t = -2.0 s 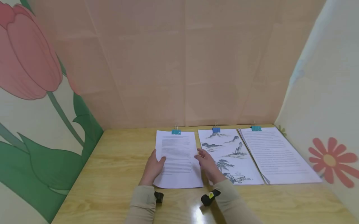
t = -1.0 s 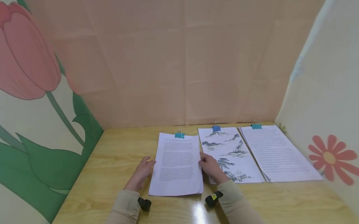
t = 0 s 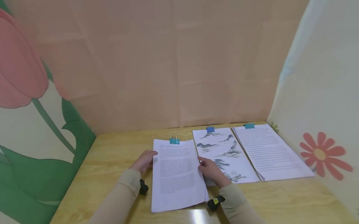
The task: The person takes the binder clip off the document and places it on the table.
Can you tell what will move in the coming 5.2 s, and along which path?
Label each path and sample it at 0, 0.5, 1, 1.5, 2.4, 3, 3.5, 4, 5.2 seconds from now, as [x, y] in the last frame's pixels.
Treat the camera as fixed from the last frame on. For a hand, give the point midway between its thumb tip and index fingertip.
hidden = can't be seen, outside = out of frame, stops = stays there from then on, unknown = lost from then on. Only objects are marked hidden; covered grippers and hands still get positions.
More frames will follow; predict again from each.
printed text document: [178, 173] [179, 178] [179, 182] [178, 182] stops
right hand: [206, 162] [207, 165] [208, 165] [192, 144] [178, 133] [183, 135] [181, 136] [179, 136] [180, 131]

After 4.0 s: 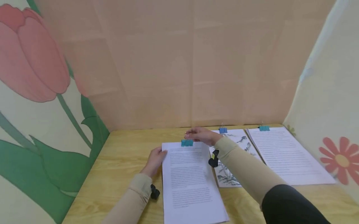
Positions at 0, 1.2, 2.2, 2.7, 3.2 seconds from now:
printed text document: [190, 180] [188, 181] [159, 171] [143, 173] hidden
teal binder clip: [187, 142] [186, 136] [188, 144] [179, 148] hidden
left hand: [173, 149] [170, 155] [142, 147] [127, 149] unknown
right hand: [192, 136] [193, 130] [192, 135] [184, 140] unknown

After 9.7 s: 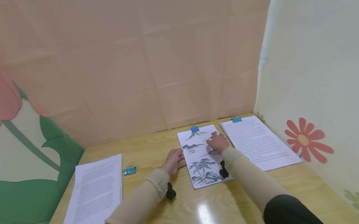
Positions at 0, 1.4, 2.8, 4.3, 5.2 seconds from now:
landscape drawing paper stack: [205, 155] [190, 163] [186, 170] [185, 174] [181, 175]
blue binder clip: [195, 129] [181, 135] [178, 140] [179, 138] [176, 139]
left hand: [188, 150] [173, 157] [167, 148] [165, 148] [162, 149]
right hand: [217, 138] [214, 142] [209, 148] [185, 127] [180, 132]

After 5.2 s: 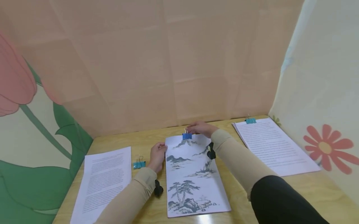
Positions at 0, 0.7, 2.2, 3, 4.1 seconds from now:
landscape drawing paper stack: [193, 173] [193, 173] [179, 176] [174, 177] [176, 178]
blue binder clip: [187, 136] [186, 132] [201, 149] [201, 153] [200, 154]
left hand: [173, 145] [173, 145] [161, 149] [156, 150] [174, 141]
right hand: [193, 129] [193, 127] [205, 142] [205, 147] [214, 145]

